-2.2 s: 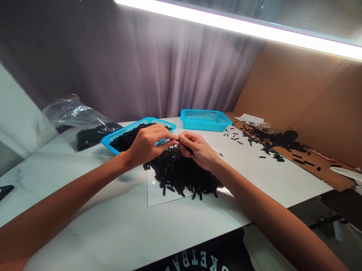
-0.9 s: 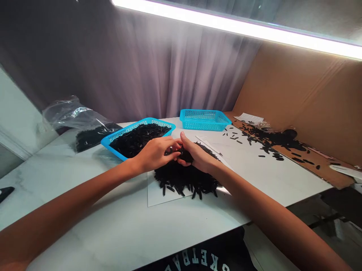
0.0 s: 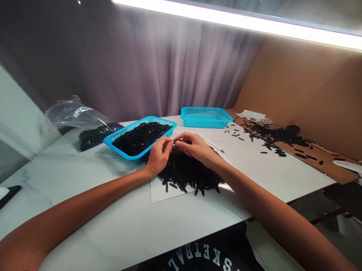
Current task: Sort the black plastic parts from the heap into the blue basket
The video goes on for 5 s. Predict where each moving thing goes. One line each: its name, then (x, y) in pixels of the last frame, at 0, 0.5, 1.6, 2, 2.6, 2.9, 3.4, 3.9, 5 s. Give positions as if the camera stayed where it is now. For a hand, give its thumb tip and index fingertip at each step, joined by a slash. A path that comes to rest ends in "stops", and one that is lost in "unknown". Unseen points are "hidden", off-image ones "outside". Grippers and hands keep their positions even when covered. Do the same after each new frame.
small stack of black plastic parts: (174, 142) (176, 141) (178, 143) (178, 143) (178, 143) (178, 144) (179, 143) (180, 144) (182, 140)
left hand: (175, 141)/(175, 146) (176, 143)/(175, 145) (177, 144)/(175, 146) (176, 144)/(174, 148) (177, 144)/(175, 148) (177, 145)/(175, 149) (179, 147)/(178, 146) (180, 147)/(179, 147) (181, 142)/(178, 140)
right hand: (175, 142)/(173, 142) (177, 139)/(177, 144) (180, 143)/(179, 146) (180, 144)/(179, 147) (180, 145)/(180, 147) (181, 148)/(180, 150) (181, 149)/(179, 150) (182, 148)/(179, 150) (182, 139)/(187, 143)

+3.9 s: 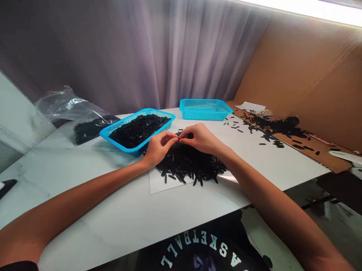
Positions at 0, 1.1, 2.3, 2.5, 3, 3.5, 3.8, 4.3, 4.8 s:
handful of black plastic parts: hidden hidden (197, 143) (198, 144) (188, 140) (187, 143) (187, 142) (190, 140) (190, 142)
small stack of black plastic parts: (178, 135) (180, 132) (185, 132) (187, 134) (156, 115) hidden hidden hidden hidden
left hand: (178, 139)/(177, 139) (180, 134)/(176, 131) (188, 134)/(181, 136) (189, 136)/(183, 139) (166, 120)/(162, 108) (174, 137)/(179, 138) (175, 134)/(175, 133) (178, 136)/(178, 129) (180, 137)/(178, 122)
right hand: (180, 140)/(178, 142) (181, 130)/(186, 135) (186, 132)/(194, 136) (189, 134)/(192, 138) (186, 122)/(176, 128) (182, 123)/(171, 130) (177, 135)/(172, 132) (177, 128)/(180, 133) (176, 132)/(179, 137)

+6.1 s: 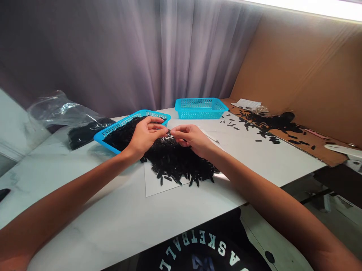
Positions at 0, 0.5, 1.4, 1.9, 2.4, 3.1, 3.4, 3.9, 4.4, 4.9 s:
left hand: (169, 130)/(163, 122) (170, 129)/(164, 122) (172, 131)/(165, 121) (174, 132)/(167, 120) (171, 133)/(167, 119) (171, 133)/(168, 121) (171, 133)/(168, 122) (171, 138)/(170, 128) (171, 139)/(169, 129) (172, 139)/(171, 136)
right hand: (169, 132)/(174, 137) (170, 131)/(174, 135) (168, 134)/(175, 142) (167, 137)/(175, 147) (167, 135)/(173, 145) (168, 136)/(173, 145) (168, 138)/(168, 144) (166, 141)/(175, 149) (167, 141)/(178, 149) (166, 141)/(175, 150)

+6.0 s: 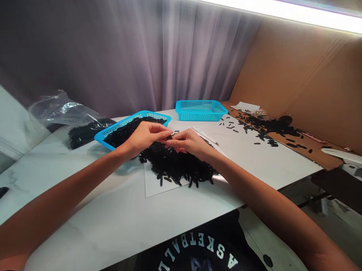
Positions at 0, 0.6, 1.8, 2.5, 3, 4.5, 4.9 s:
small stack of black plastic parts: (169, 138) (168, 140) (171, 129) (171, 128) (170, 129) stops
left hand: (176, 132)/(174, 135) (171, 136)/(170, 139) (174, 126)/(169, 128) (160, 114)/(164, 133) (168, 125)/(162, 145) stops
right hand: (166, 141)/(166, 148) (165, 147)/(174, 154) (171, 126)/(172, 138) (174, 125)/(177, 138) (176, 122)/(174, 137) (177, 125)/(177, 145) (177, 125)/(175, 147)

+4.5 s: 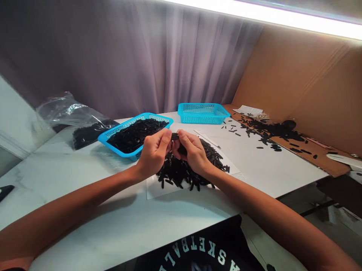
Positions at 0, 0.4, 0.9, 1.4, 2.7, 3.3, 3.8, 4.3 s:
small stack of black plastic parts: (174, 136) (174, 134) (173, 136) (172, 135) (171, 145) (174, 136) (175, 137) (172, 139)
left hand: (172, 130)/(167, 148) (172, 130)/(165, 147) (172, 132)/(165, 148) (171, 130)/(165, 145) (168, 143)/(160, 146) (175, 134)/(165, 147) (175, 133)/(168, 147) (171, 135)/(164, 149)
right hand: (180, 129)/(179, 148) (179, 128)/(177, 150) (175, 129)/(177, 151) (176, 127)/(179, 149) (169, 141)/(181, 152) (173, 130)/(182, 148) stops

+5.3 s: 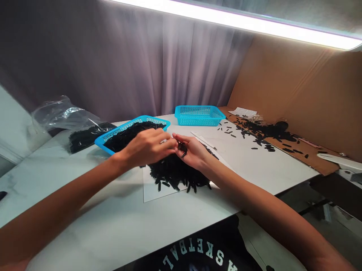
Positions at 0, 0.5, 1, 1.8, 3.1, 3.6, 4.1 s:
left hand: (172, 149)/(172, 144) (170, 142)/(169, 144) (184, 165)/(183, 148) (175, 154)/(183, 145) (172, 142)/(170, 138) (171, 143)/(168, 134) (167, 140)/(167, 134)
right hand: (175, 136)/(175, 134) (171, 140)/(168, 137) (180, 133)/(171, 134) (175, 136)/(173, 137) (170, 139)/(172, 138) (170, 141)/(171, 138) (172, 138)/(174, 134)

